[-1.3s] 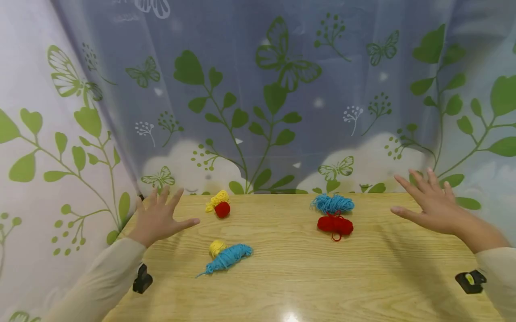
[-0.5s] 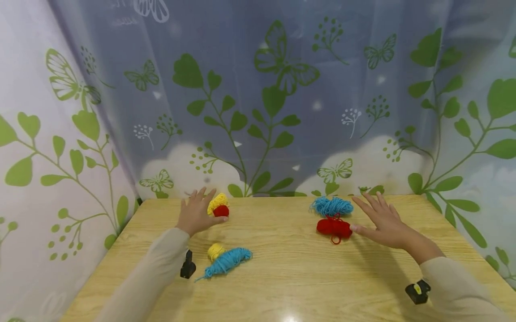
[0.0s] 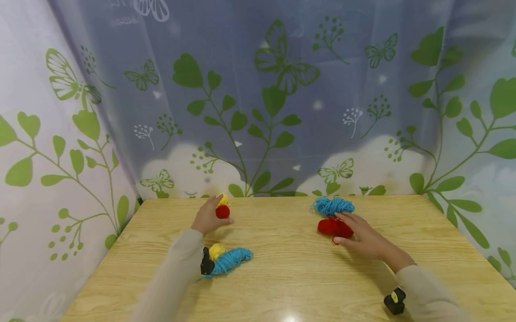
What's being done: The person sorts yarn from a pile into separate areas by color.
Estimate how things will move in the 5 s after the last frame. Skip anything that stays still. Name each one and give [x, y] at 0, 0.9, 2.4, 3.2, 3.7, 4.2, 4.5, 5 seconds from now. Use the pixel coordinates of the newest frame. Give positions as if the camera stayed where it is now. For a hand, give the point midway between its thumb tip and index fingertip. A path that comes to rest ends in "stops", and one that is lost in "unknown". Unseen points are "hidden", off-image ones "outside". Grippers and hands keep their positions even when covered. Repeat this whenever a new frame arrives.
small red yarn ball: [223, 212] [224, 213] [273, 215] [284, 230] stops
oblong red yarn skein: [334, 227] [333, 227] [333, 226] [333, 226] [325, 221] [303, 216] [296, 223] [295, 223]
left hand: [229, 205] [231, 210] [276, 212] [286, 227] stops
right hand: [332, 222] [330, 222] [330, 223] [330, 224] [323, 220] [304, 214] [296, 221] [295, 223]

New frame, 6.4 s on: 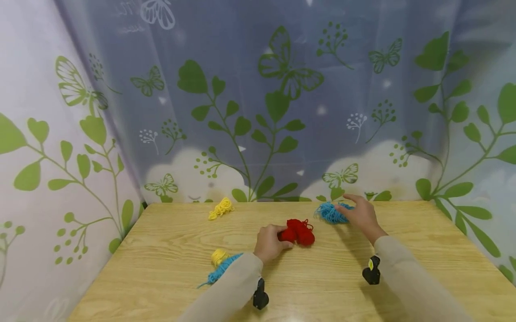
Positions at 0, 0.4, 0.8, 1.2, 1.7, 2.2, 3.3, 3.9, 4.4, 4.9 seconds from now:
loose blue yarn bundle: [334, 212] [336, 212] [335, 212] [336, 212] [336, 212] [337, 212] [337, 212] [340, 210] [364, 223] [386, 254]
tapered blue yarn skein: [222, 268] [222, 268] [222, 268] [222, 268] [222, 268] [222, 268] [239, 266] stops
left hand: [290, 232] [290, 232] [289, 232] [289, 229] [258, 219] [235, 237] [237, 264] stops
right hand: [335, 199] [335, 206] [337, 208] [339, 209] [339, 210] [339, 210] [340, 212] [344, 207] [367, 222] [387, 249]

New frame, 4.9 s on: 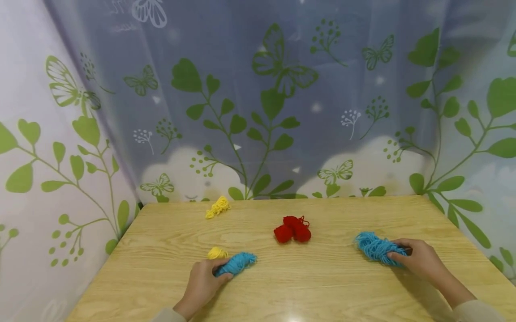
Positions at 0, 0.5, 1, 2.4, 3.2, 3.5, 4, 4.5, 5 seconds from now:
tapered blue yarn skein: [235, 264] [235, 264] [257, 259] [375, 266] [376, 265] [376, 265] [371, 263] stops
left hand: [234, 263] [234, 263] [254, 254] [361, 254] [362, 253] [362, 253] [345, 240] [287, 213] [237, 203]

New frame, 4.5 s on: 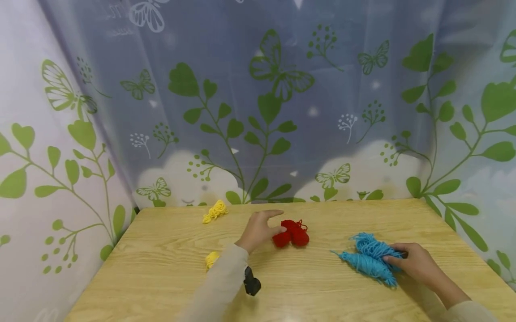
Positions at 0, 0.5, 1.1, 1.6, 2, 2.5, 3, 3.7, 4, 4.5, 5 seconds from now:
left hand: [284, 217] [235, 207] [213, 212] [213, 214] [212, 217] [211, 217] [213, 213] [212, 216] stops
right hand: [378, 248] [378, 248] [379, 250] [379, 250] [378, 249] [379, 250] [377, 251] [376, 235] [353, 224] [279, 233] [228, 248]

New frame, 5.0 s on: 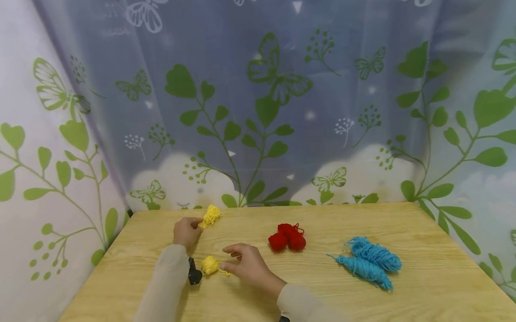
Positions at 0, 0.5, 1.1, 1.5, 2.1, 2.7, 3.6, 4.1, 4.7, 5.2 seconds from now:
loose yellow yarn bundle: [211, 216] [211, 216] [211, 216] [211, 216] [211, 217] [206, 221] [196, 249] [190, 261] [192, 262] [198, 264]
left hand: [205, 221] [205, 221] [205, 221] [205, 220] [207, 222] [204, 222] [193, 253] [195, 269] [194, 256] [202, 258]
right hand: [224, 252] [211, 257] stops

